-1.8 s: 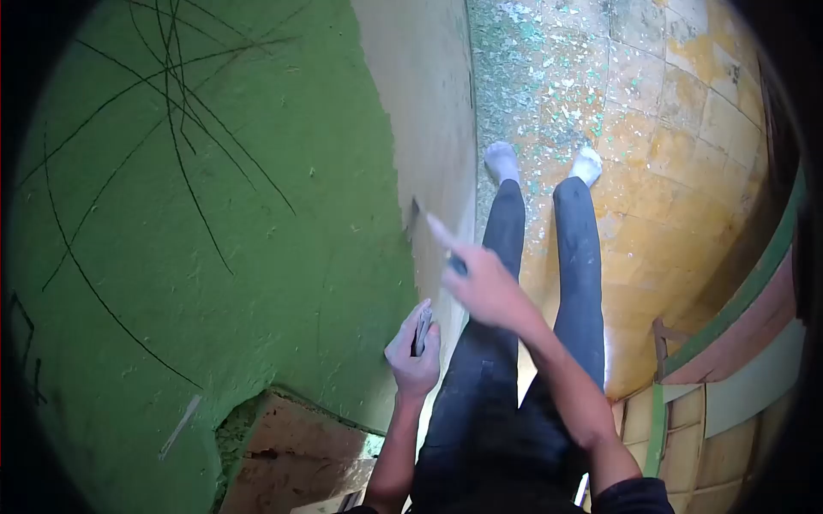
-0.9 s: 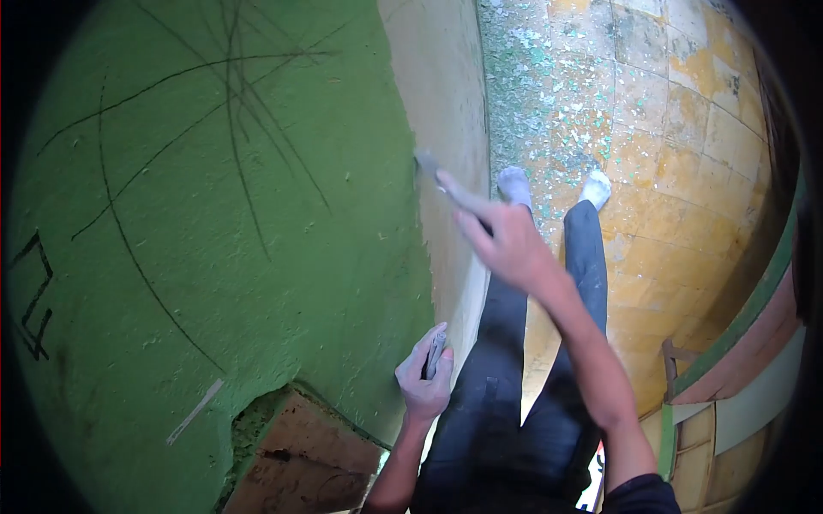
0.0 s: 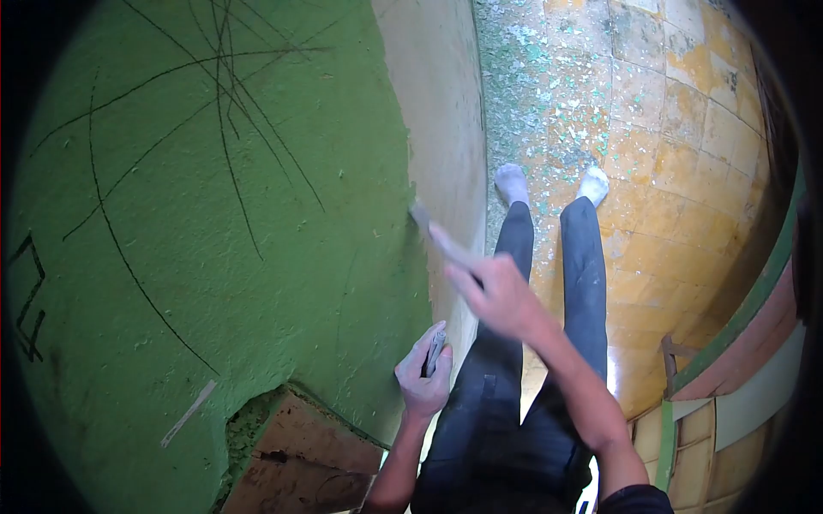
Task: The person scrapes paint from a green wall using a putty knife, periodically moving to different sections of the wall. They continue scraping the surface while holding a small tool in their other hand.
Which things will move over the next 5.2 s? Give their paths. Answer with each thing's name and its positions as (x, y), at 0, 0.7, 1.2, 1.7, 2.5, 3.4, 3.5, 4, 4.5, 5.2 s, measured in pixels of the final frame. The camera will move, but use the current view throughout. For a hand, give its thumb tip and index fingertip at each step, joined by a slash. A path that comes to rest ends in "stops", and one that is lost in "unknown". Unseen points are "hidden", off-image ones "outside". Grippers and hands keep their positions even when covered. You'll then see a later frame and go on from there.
narrow putty knife: (437, 233) (432, 148) (686, 349) (790, 316) outside outside outside outside outside outside
wide putty knife with dark handle: (435, 352) (429, 353) (445, 361) (542, 318) (550, 314) (514, 156) (482, 149) (424, 140) (423, 157) (421, 160)
small brownish stick-like tool: hidden hidden hidden hidden hidden (479, 190) (454, 180) (416, 141) (421, 151) (411, 161)
left hand: (445, 346)/(437, 322) (442, 350)/(433, 327) (451, 360)/(446, 344) (552, 315)/(542, 307) (564, 311)/(547, 263) (494, 170)/(466, 228) (470, 161)/(447, 213) (420, 133)/(414, 191) (431, 150)/(416, 180) (432, 143)/(418, 187)
right hand: (455, 271)/(439, 226) (453, 182)/(434, 137) (680, 359)/(689, 345) (781, 332)/(785, 311) unknown

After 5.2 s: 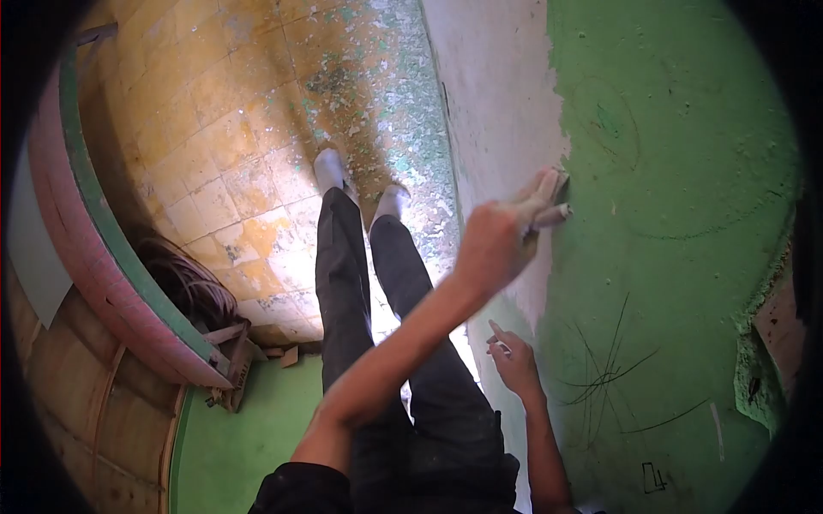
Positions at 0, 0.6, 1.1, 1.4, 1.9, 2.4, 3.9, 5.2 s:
narrow putty knife: (502, 344) (501, 341) (536, 320) (574, 295) (549, 348) (538, 342) (532, 334) (530, 334)
wide putty knife with dark handle: (543, 212) (546, 219) (522, 258) (475, 276) (505, 219) (531, 231) (537, 174) (544, 155)
small brownish stick-like tool: (552, 216) (556, 223) (534, 259) (524, 287) (519, 339) (511, 337) stops
left hand: (530, 223)/(550, 179) (547, 219)/(557, 188) (524, 268)/(531, 213) (492, 270)/(491, 261) (524, 235)/(515, 156) (521, 258)/(542, 187) (508, 213)/(535, 136) (520, 179)/(555, 121)
right hand: (495, 349)/(490, 324) (494, 344)/(494, 322) (520, 265)/(537, 236) (549, 289)/(553, 278) (526, 338)/(527, 334) (519, 332)/(518, 327) (514, 328)/(513, 317) (512, 327)/(511, 316)

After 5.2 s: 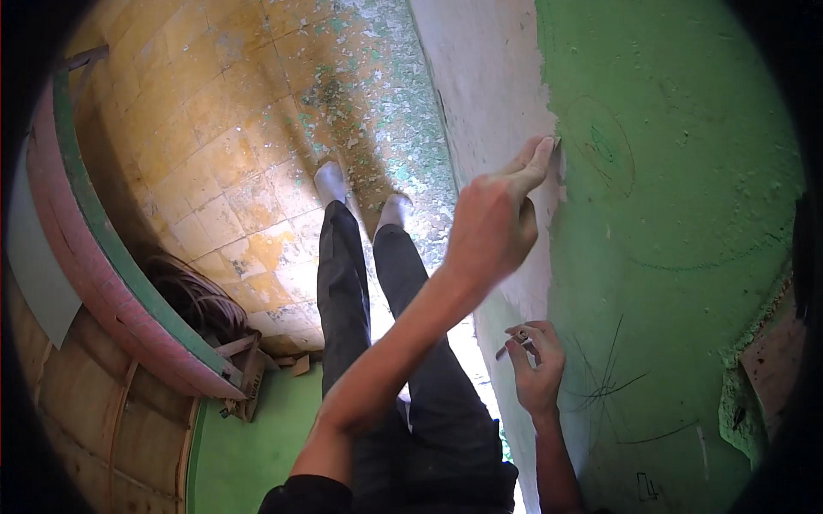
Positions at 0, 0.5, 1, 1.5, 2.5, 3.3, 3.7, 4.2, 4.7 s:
narrow putty knife: (530, 347) (532, 347) (532, 345) (530, 343) (528, 335) (529, 335) (522, 332) (447, 299) (506, 240)
wide putty knife with dark handle: (538, 177) (538, 181) (538, 185) (519, 93) (530, 152) (509, 59) (513, 56) (418, 190) (498, 76)
left hand: (514, 203)/(548, 141) (514, 200)/(546, 138) (515, 191)/(548, 130) (501, 121)/(530, 50) (515, 166)/(544, 95) (480, 71)/(521, 14) (486, 75)/(519, 16) (449, 187)/(428, 115) (520, 109)/(493, 19)
right hand: (512, 341)/(511, 330) (513, 342)/(513, 333) (514, 340)/(512, 329) (514, 338)/(511, 325) (511, 332)/(509, 320) (510, 332)/(509, 318) (502, 331)/(502, 317) (429, 311)/(426, 274) (474, 240)/(486, 191)

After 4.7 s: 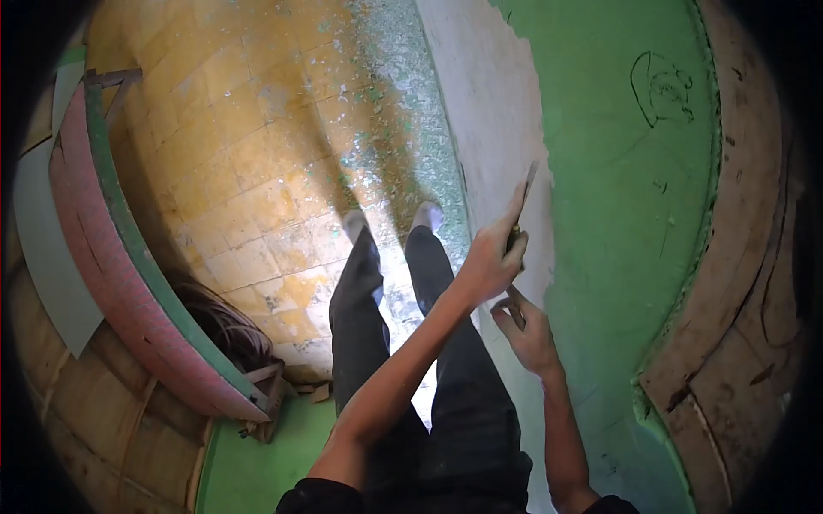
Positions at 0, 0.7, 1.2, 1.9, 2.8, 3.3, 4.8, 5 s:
wide putty knife with dark handle: (518, 221) (521, 209) (528, 222) (521, 144) (520, 179) (529, 188) (527, 160) (519, 64)
left hand: (529, 241)/(520, 178) (503, 232)/(530, 179) (521, 238)/(537, 187) (510, 170)/(521, 113) (512, 199)/(523, 150) (523, 201)/(531, 150) (527, 162)/(522, 113) (528, 96)/(510, 52)
right hand: (497, 313)/(504, 281) (500, 317)/(503, 298) stops

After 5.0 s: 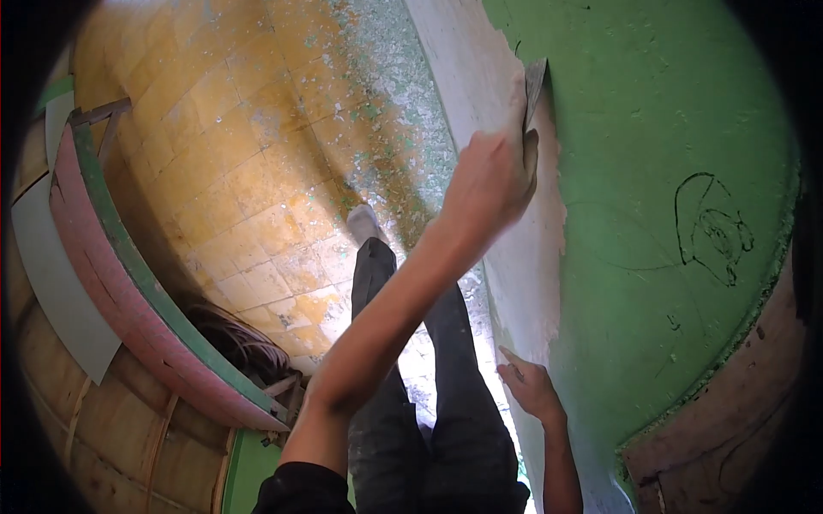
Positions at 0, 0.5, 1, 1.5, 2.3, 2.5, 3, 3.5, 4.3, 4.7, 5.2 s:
wide putty knife with dark handle: (530, 116) (523, 133) (534, 194) (527, 201) (535, 182) (537, 185) (507, 99) (512, 109) (500, 78) (501, 107) (499, 71)
left hand: (540, 160)/(519, 99) (522, 159)/(513, 91) (525, 225)/(533, 156) (516, 226)/(535, 159) (524, 206)/(539, 141) (527, 213)/(546, 139) (506, 143)/(514, 74) (506, 132)/(512, 75) (490, 120)/(500, 52) (494, 127)/(505, 62) (496, 101)/(499, 46)

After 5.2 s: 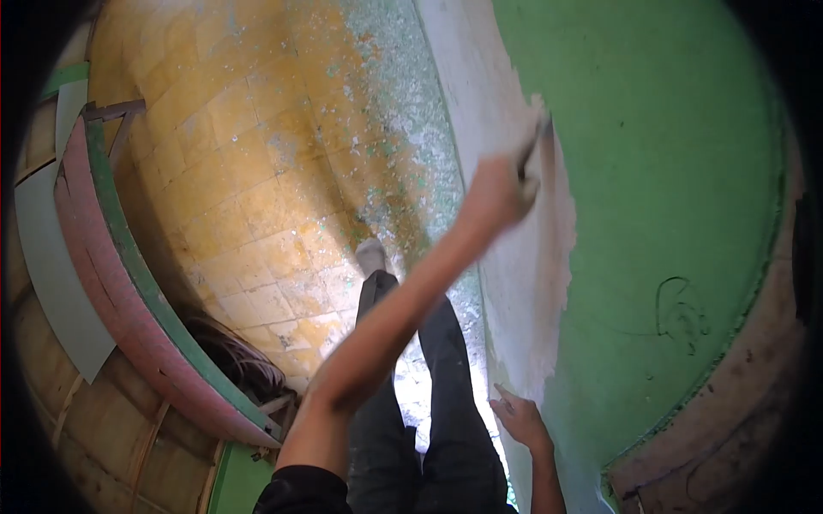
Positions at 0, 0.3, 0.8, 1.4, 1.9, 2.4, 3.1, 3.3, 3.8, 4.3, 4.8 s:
narrow putty knife: (505, 402) (504, 401) (513, 376) (506, 360) (518, 349) (515, 350) (516, 354) (518, 348) (526, 353) (518, 357) (512, 361)
wide putty knife with dark handle: (529, 150) (531, 152) (532, 131) (537, 159) (519, 54) (537, 169) (525, 147) (531, 163) (530, 162) (508, 137) (495, 160)
left hand: (523, 180)/(530, 125) (519, 181)/(535, 120) (526, 159)/(529, 94) (522, 177)/(534, 108) (511, 87)/(509, 22) (532, 189)/(540, 118) (524, 178)/(526, 113) (529, 189)/(532, 120) (528, 186)/(529, 122) (535, 136)/(511, 90) (516, 167)/(504, 122)
right hand: (493, 403)/(500, 385) (489, 405)/(496, 385) (497, 376)/(503, 350) (491, 357)/(495, 333) (497, 348)/(504, 322) (498, 351)/(503, 326) (499, 355)/(497, 328) (502, 350)/(499, 324) (510, 355)/(505, 331) (501, 359)/(499, 332) (495, 362)/(492, 338)

